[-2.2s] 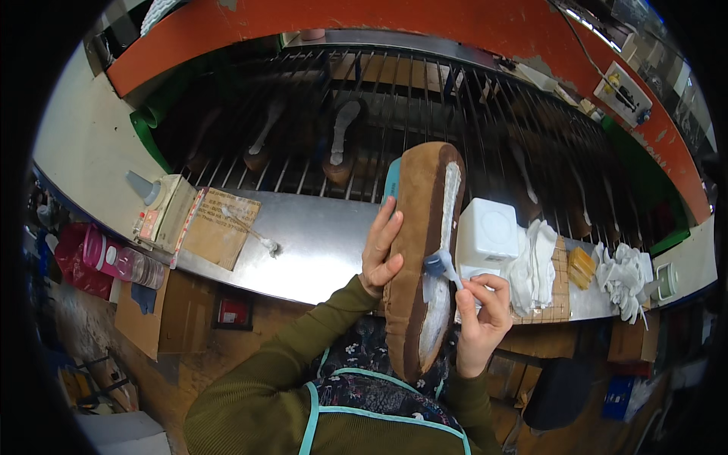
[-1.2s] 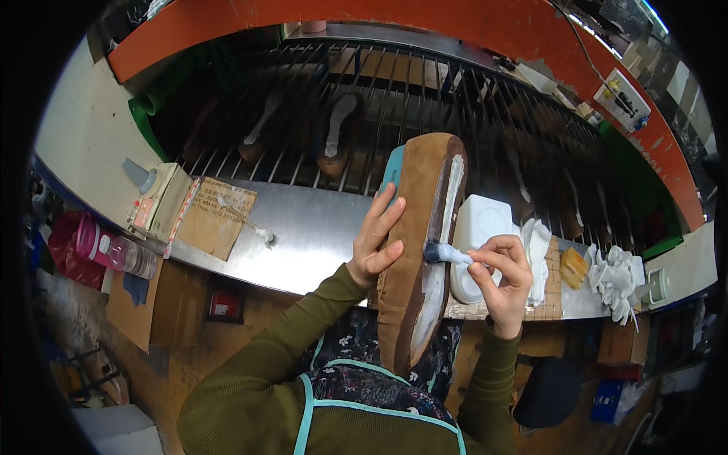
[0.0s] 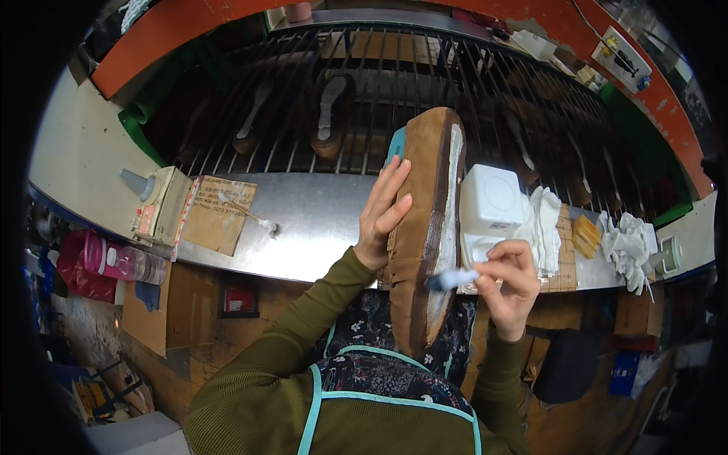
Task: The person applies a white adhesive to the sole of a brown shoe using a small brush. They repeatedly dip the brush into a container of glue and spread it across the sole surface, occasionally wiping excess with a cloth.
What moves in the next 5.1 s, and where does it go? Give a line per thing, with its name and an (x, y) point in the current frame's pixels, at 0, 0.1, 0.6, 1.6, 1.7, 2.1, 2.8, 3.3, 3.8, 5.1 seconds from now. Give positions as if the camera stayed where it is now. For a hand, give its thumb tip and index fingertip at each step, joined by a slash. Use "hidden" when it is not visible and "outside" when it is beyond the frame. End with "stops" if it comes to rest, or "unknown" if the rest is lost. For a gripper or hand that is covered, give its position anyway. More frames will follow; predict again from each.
brown suede shoe on teal last: (427, 230) (428, 228) (421, 223) (428, 211) (432, 210) (445, 202) (430, 204) (427, 264) (398, 243) (439, 238)
pale blue toothbrush: (462, 278) (478, 233) (458, 283) (475, 262) (479, 261) (494, 260) (463, 191) (452, 219) (506, 268) (488, 240)
left hand: (427, 224)/(412, 199) (432, 222)/(414, 193) (424, 214)/(410, 182) (424, 200)/(418, 155) (427, 197)/(423, 150) (434, 188)/(433, 138) (421, 259)/(435, 187) (405, 340)/(440, 303) (340, 270)/(390, 240) (419, 225)/(435, 206)
right hand: (476, 264)/(481, 250) (481, 256)/(483, 244) (462, 299)/(467, 287) (482, 274)/(487, 261) (487, 273)/(492, 260) (498, 268)/(503, 256) (462, 199)/(469, 177) (457, 201)/(457, 178) (513, 279)/(514, 274) (501, 254)/(508, 245)

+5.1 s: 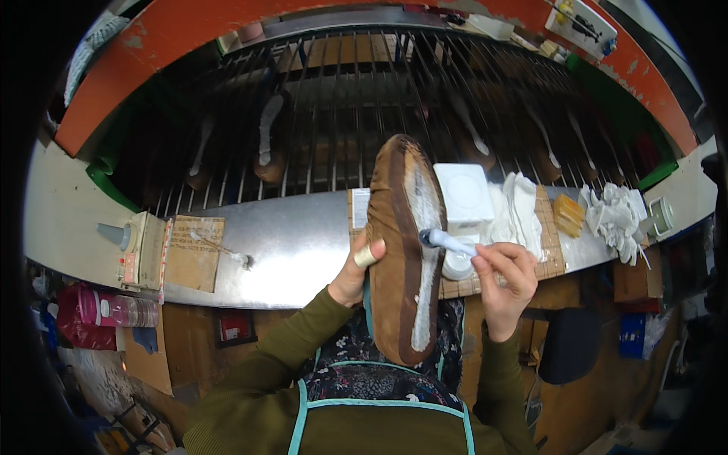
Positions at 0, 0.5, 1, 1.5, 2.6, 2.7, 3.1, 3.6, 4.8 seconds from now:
brown suede shoe on teal last: (406, 250) (392, 260) (395, 260) (396, 256) (369, 260) (367, 259) (364, 256) (362, 252) (377, 245)
pale blue toothbrush: (457, 246) (432, 205) (444, 183) (448, 218) (429, 305) (428, 306) (414, 274) (412, 251) (444, 293)
left hand: (380, 244)/(399, 216) (382, 280)/(385, 225) (384, 279)/(389, 224) (386, 244)/(393, 208) (349, 253)/(359, 225) (348, 253)/(357, 225) (352, 255)/(354, 224) (350, 251)/(354, 220) (359, 198)/(382, 198)
right hand: (474, 258)/(480, 248) (448, 222)/(450, 212) (456, 196)/(461, 183) (459, 226)/(462, 212) (440, 316)/(439, 307) (438, 317)/(438, 308) (426, 288)/(429, 278) (427, 263)/(430, 251) (455, 298)/(459, 286)

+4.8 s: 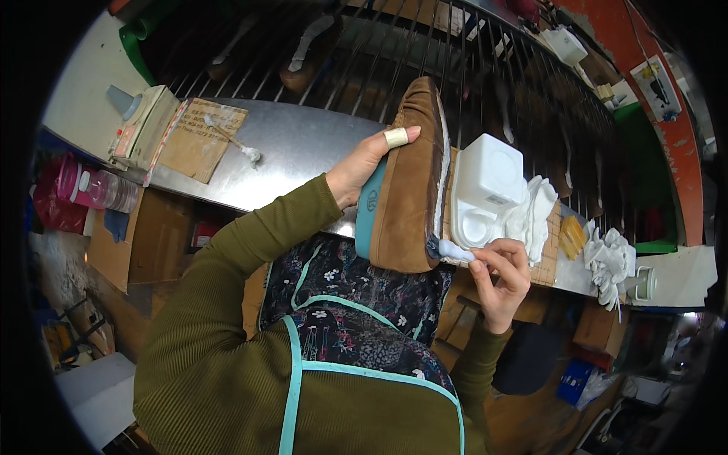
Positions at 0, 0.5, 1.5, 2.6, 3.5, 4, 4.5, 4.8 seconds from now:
brown suede shoe on teal last: (409, 182) (399, 194) (392, 207) (374, 263) (402, 186) (388, 162) (381, 81) (395, 87)
pale blue toothbrush: (458, 253) (465, 214) (455, 223) (403, 249) (469, 147) (418, 213) (477, 209) (479, 204)
left hand: (414, 128)/(428, 140) (409, 131)/(429, 152) (408, 150)/(433, 172) (389, 219)/(421, 263) (360, 166)/(398, 156) (356, 130)/(391, 134) (366, 77)/(388, 80) (374, 87)/(386, 94)
right hand: (467, 261)/(476, 250) (475, 230)/(481, 217) (464, 226)/(470, 209) (427, 232)/(419, 209) (482, 172)/(491, 161) (433, 231)/(439, 222) (484, 217)/(469, 215) (484, 212)/(470, 206)

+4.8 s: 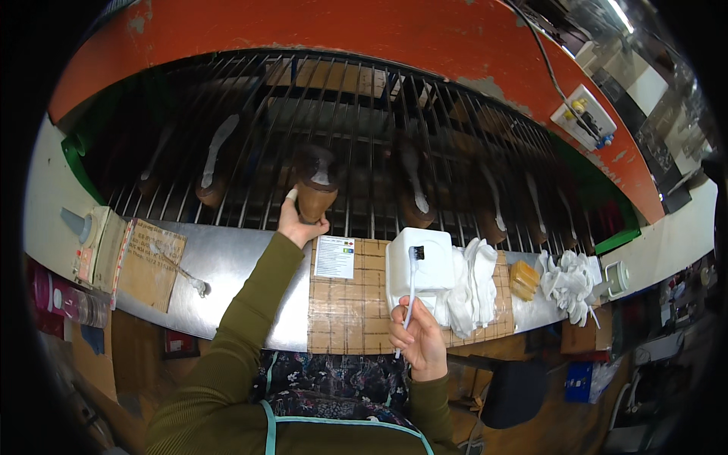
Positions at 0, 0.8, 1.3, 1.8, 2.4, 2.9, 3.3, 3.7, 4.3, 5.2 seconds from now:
brown suede shoe on teal last: (315, 182) (289, 166) stops
pale blue toothbrush: (411, 296) (375, 199) (352, 139) (143, 243) (157, 261) (180, 273) (168, 251) (181, 268) (163, 253) (190, 273)
brown suede shoe on teal last: (413, 182) (418, 184) (402, 188) (381, 193) stops
left hand: (296, 186)/(309, 191) (298, 211)/(329, 207) (269, 253)/(264, 229) (178, 306)/(162, 290) (178, 302)/(161, 283) (183, 293)/(159, 283) (180, 300)/(162, 284) (182, 290)/(161, 282) stops
right hand: (418, 302)/(402, 301) (402, 206)/(418, 194) (354, 147)/(346, 157) (156, 256)/(146, 240) (171, 275)/(163, 261) (189, 272)/(184, 263) (187, 279)/(174, 247) (202, 287)/(188, 265) (172, 258)/(168, 246) (215, 291)/(193, 271)

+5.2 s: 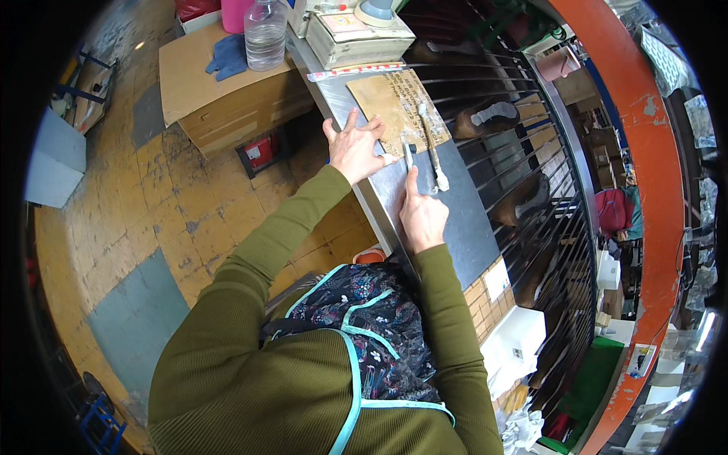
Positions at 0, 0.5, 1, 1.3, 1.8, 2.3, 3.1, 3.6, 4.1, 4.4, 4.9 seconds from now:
pale blue toothbrush: (409, 162) (422, 138) (455, 154) (478, 182) (472, 262) (471, 189) (459, 211) (474, 229) (474, 194) (475, 191) (462, 244)
printed cardboard piece: (397, 113) (390, 112) (397, 111) (398, 112) (388, 132) (427, 167) (445, 177) (452, 174) (454, 169) (462, 170) (418, 138)
glue-caked wooden brush: (432, 147) (432, 147) (432, 144) (457, 155) (467, 241) (471, 235) (479, 226) (495, 230) (485, 232) (479, 233) (471, 235)
left hand: (393, 161)/(380, 130) (392, 163)/(382, 131) (371, 166)/(380, 130) (379, 161)/(373, 129) (342, 188)/(368, 157) (383, 176)/(417, 179) (439, 201)/(463, 201) (436, 192)/(465, 193) (430, 184)/(461, 183) (434, 183)/(467, 181) (360, 166)/(391, 160)
right hand: (409, 197)/(414, 165) (433, 132)/(431, 138) (434, 167)/(453, 153) (460, 177)/(451, 172) (455, 264)/(457, 262) (472, 201)/(469, 196) (454, 222)/(453, 216) (476, 237)/(468, 229) (472, 207)/(473, 203) (470, 205)/(471, 201) (450, 252)/(459, 254)

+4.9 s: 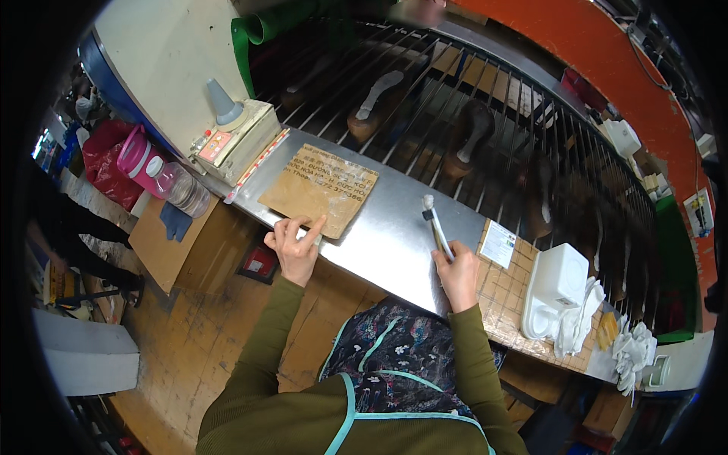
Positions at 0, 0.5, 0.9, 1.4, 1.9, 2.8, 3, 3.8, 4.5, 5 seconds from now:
pale blue toothbrush: (440, 237) (318, 179) (517, 156) (558, 165) (581, 301) (551, 330) (545, 328) (548, 336) (561, 294) (591, 256)
printed cardboard piece: (320, 190) (306, 171) (327, 174) stops
glue-caked wooden brush: (433, 227) (372, 211) (322, 198) stops
brown suede shoe on teal last: (541, 199) (541, 199) (541, 199) (530, 192) (482, 276) (459, 241) (431, 229) (518, 277) (529, 294) hidden
left hand: (308, 238)/(323, 218) (289, 223)/(290, 198) (369, 245)/(371, 221) (455, 245)/(459, 241) (454, 264)/(473, 250) (424, 296)/(430, 190) (436, 286)/(431, 223) (506, 256)/(512, 220) (520, 293)/(527, 288) unknown
right hand: (432, 252)/(445, 246) (322, 195)/(327, 186) (507, 163)/(519, 169) (530, 181)/(552, 184) (573, 310)/(569, 313) (554, 342)/(558, 336) (548, 339)/(551, 334) (551, 345)/(547, 345) (559, 307)/(566, 298) (589, 268)/(599, 260)

